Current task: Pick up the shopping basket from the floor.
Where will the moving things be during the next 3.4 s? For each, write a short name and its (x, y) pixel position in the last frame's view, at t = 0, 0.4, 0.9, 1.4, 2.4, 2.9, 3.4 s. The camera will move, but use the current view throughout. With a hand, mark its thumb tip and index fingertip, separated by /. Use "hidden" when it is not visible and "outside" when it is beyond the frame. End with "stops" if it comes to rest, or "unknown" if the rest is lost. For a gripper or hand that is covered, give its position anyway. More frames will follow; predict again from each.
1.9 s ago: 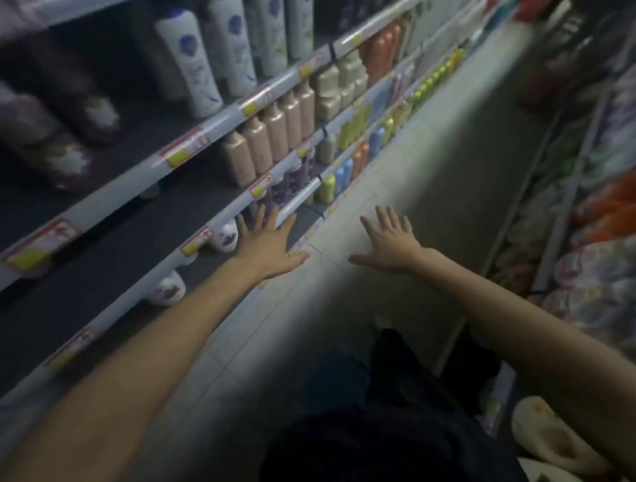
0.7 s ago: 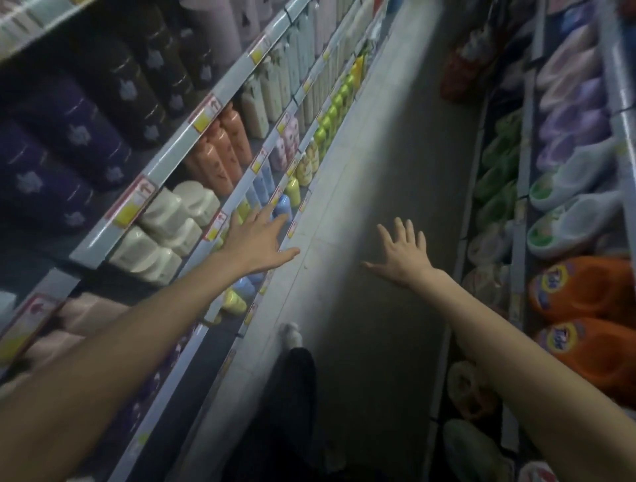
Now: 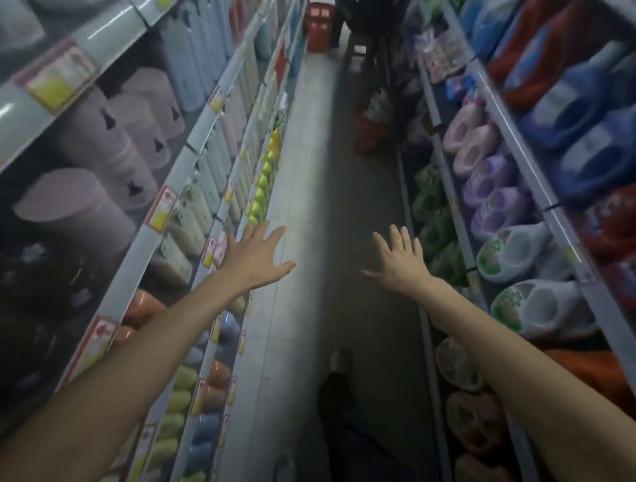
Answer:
left hand: (296, 261)/(281, 225) (327, 167)/(320, 140) (332, 100)/(326, 83) (337, 58)/(334, 46) (350, 42)/(355, 38) (353, 76)/(356, 73) (358, 92)/(364, 94)
right hand: (359, 269)/(379, 230) (369, 176)/(385, 148) (360, 110)/(374, 91) (357, 73)/(371, 61) (359, 55)/(373, 55) (356, 83)/(365, 93) (363, 115)/(364, 121)

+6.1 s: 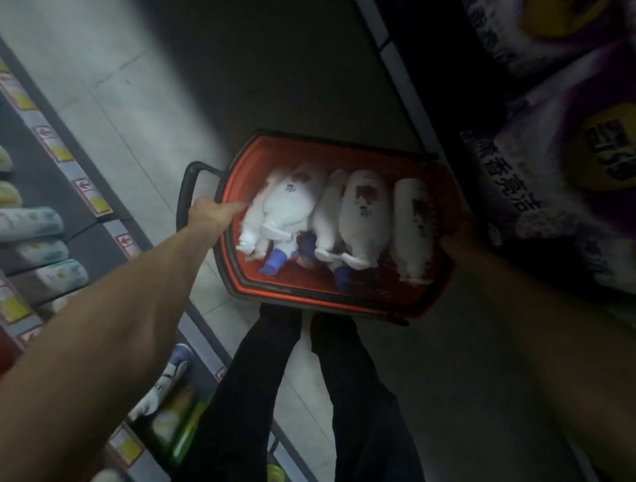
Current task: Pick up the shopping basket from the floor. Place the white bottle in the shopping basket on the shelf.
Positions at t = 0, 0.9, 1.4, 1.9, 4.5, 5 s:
red shopping basket: (336, 227) (336, 481) outside outside outside outside
left hand: (248, 201)/(228, 208) outside unknown
right hand: (434, 225)/(450, 215) (389, 427)/(375, 420) outside outside outside outside

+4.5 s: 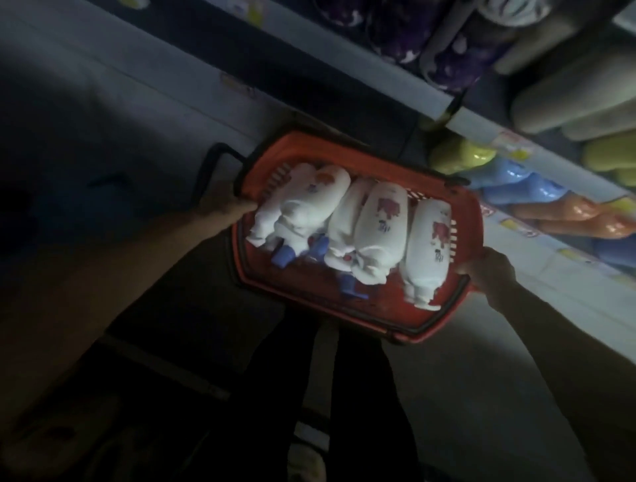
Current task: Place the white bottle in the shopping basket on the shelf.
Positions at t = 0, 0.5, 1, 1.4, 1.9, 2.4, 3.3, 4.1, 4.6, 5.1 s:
red shopping basket: (355, 237) (351, 219) (352, 229) stops
white pump bottle with orange-red flower: (314, 199) (314, 199) (314, 199) (314, 199) (314, 199) (314, 199) (309, 191) (301, 193) (297, 189) (234, 136)
right hand: (456, 274)/(461, 264) (435, 262)/(446, 264) (362, 256)/(384, 243) (301, 273)/(338, 242) (281, 246)/(320, 241) (268, 220)/(294, 236) (294, 194)/(299, 198) (295, 183)/(297, 201) (292, 179)/(320, 209) (226, 129)/(251, 133)

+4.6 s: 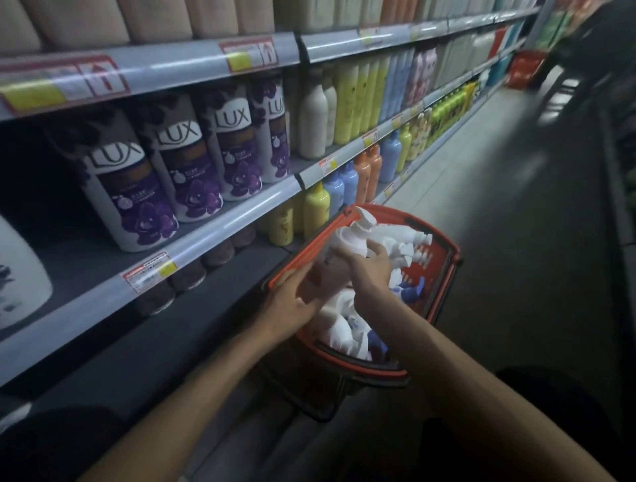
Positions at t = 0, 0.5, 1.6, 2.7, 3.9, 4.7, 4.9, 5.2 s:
white pump bottle with orange-red flower: (336, 260) (286, 256) hidden hidden hidden hidden hidden hidden
left hand: (320, 302)/(317, 259) (294, 273)/(279, 248) unknown
right hand: (330, 243)/(358, 240) (293, 210)/(293, 222) unknown

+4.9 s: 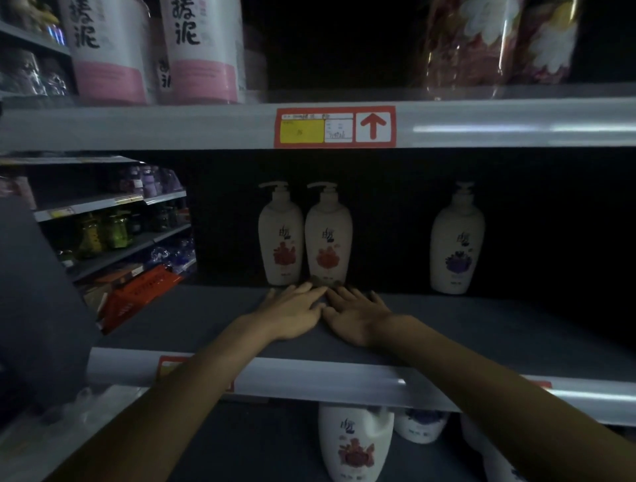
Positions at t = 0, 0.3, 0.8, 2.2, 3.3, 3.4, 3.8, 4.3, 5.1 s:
left hand: (324, 300)/(327, 282) (322, 300)/(325, 282) (359, 325)/(347, 278) outside outside outside outside outside outside
right hand: (320, 303)/(324, 284) (320, 302)/(323, 284) (357, 323)/(377, 272) unknown

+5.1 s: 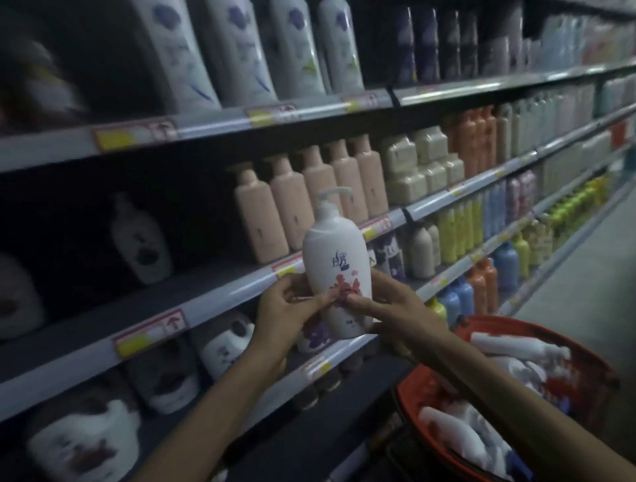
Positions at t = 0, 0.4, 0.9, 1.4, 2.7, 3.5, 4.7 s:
white pump bottle with red flower: (338, 270) (171, 257) outside outside outside outside outside
left hand: (336, 295)/(321, 283) (163, 284)/(151, 271) outside outside outside outside outside
right hand: (350, 300)/(347, 280) (168, 292)/(188, 274) outside outside outside outside outside

